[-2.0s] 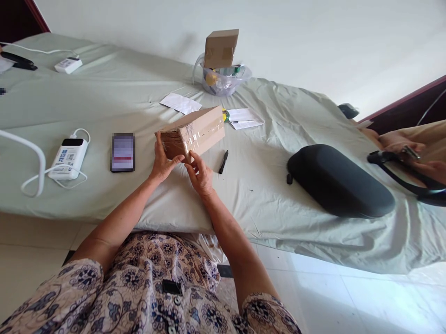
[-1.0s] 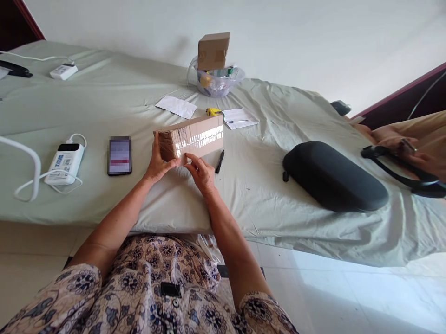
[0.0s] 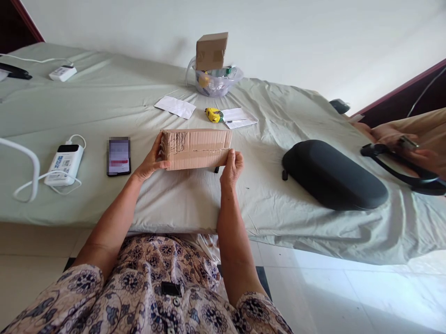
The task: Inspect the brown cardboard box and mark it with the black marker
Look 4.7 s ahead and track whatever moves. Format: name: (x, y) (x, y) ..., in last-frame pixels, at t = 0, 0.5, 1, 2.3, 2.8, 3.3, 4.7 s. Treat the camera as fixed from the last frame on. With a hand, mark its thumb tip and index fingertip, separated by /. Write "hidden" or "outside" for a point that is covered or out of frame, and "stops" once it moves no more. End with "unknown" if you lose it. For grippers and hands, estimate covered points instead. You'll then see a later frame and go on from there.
brown taped cardboard box: (197, 149) (198, 152) (196, 150) (187, 145) stops
left hand: (168, 165)/(163, 130) (170, 179)/(166, 134) (173, 179)/(166, 135) (172, 153)/(157, 134) (169, 150)/(154, 134) (163, 148)/(157, 136) (161, 152)/(166, 138)
right hand: (234, 149)/(228, 160) (238, 150)/(232, 155) (209, 154)/(233, 142) (198, 155)/(215, 150) (204, 154)/(210, 149) (214, 156)/(212, 148) (212, 155)/(207, 158)

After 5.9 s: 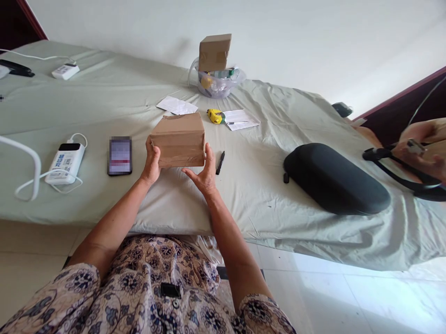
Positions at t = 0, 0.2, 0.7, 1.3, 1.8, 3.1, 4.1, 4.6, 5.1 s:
brown taped cardboard box: (178, 141) (187, 141) (185, 140) (180, 141) (182, 132) (189, 144) (190, 141) (190, 142) (189, 136)
right hand: (182, 170)/(204, 143) (184, 167)/(212, 143) (197, 165)/(206, 145) (196, 171)/(203, 148) (208, 159)/(214, 147) (199, 164)/(196, 158) (202, 160)/(200, 154) (217, 155)/(214, 151) (200, 159)/(201, 159)

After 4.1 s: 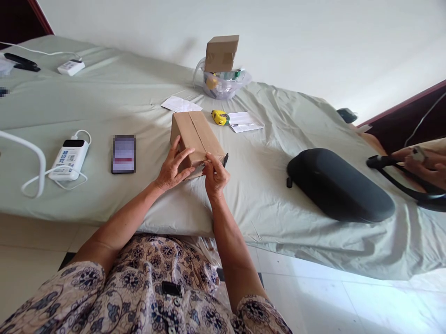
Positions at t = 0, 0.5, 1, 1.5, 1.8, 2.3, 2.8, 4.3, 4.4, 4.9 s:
brown taped cardboard box: (195, 142) (195, 142) (193, 137) (197, 136) (192, 136) (186, 132) (192, 134) (192, 139) (193, 139) (206, 148)
left hand: (193, 169)/(192, 150) (186, 163)/(187, 147) (184, 159)/(179, 138) (177, 166)/(176, 164) (184, 168)/(176, 162) (180, 163)/(173, 160) (185, 161)/(162, 140) (169, 148)/(166, 136) (169, 148)/(166, 135) (178, 165)/(172, 135)
right hand: (206, 161)/(204, 155) (221, 157)/(218, 152) (204, 160)/(204, 160) (200, 168)/(202, 167) (189, 167)/(201, 163) (198, 162)/(198, 159) (188, 167)/(183, 166) (216, 155)/(219, 153) (221, 154)/(221, 154) (251, 156)/(237, 158)

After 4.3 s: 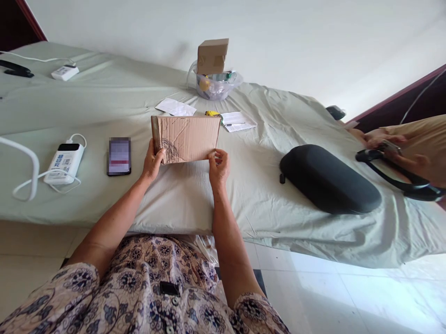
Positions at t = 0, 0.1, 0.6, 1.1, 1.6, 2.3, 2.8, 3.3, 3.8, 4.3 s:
brown taped cardboard box: (186, 139) (187, 139) (200, 148) (190, 146) (189, 140) (192, 141) stops
left hand: (164, 148)/(161, 137) (164, 149)/(161, 137) (174, 166)/(167, 136) (157, 147)/(160, 137) (160, 145)/(159, 139) (167, 152)/(162, 139) (178, 162)/(166, 141) stops
right hand: (211, 154)/(214, 153) (215, 153)/(215, 153) (244, 154)/(231, 156) (222, 153)/(217, 150) (213, 154)/(213, 148) (212, 155)/(215, 148) (198, 157)/(212, 144) (178, 164)/(176, 155) stops

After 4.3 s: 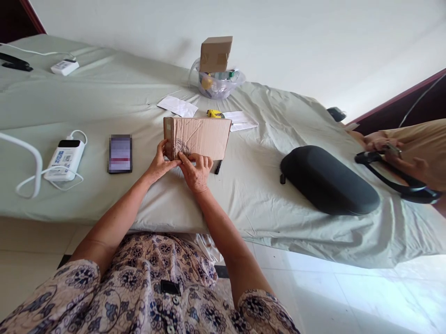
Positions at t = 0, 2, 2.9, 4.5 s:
black marker: (218, 166) (189, 171) (225, 164) (223, 164)
right hand: (178, 162)/(179, 155) (179, 168)/(179, 169) (215, 163)/(226, 157) (240, 153)/(240, 149)

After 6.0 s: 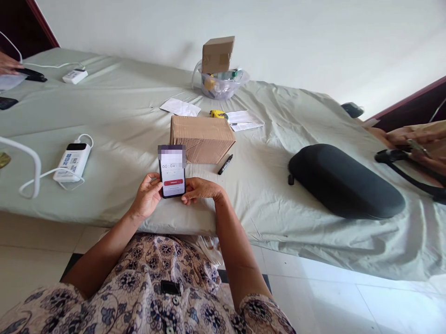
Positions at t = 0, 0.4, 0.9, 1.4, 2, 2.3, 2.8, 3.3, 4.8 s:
brown taped cardboard box: (202, 139) (202, 139) (202, 139) (202, 139) (198, 135) (191, 143) (191, 145) (187, 144) (189, 141)
black smartphone: (172, 172) (129, 158) (122, 156) stops
left hand: (164, 183)/(159, 177) (121, 158)/(116, 159) (124, 157)/(112, 144) (152, 148)/(145, 130) (177, 153)/(165, 139) (184, 155)/(164, 144) (179, 152)/(163, 146) (164, 146)/(158, 142) (176, 154)/(178, 144)
right hand: (179, 202)/(177, 196) (179, 194)/(174, 187) (193, 181)/(186, 175) (248, 156)/(248, 155) (216, 157)/(228, 143) (198, 157)/(224, 142) (209, 153)/(220, 144) (216, 153)/(214, 149) (216, 152)/(211, 156)

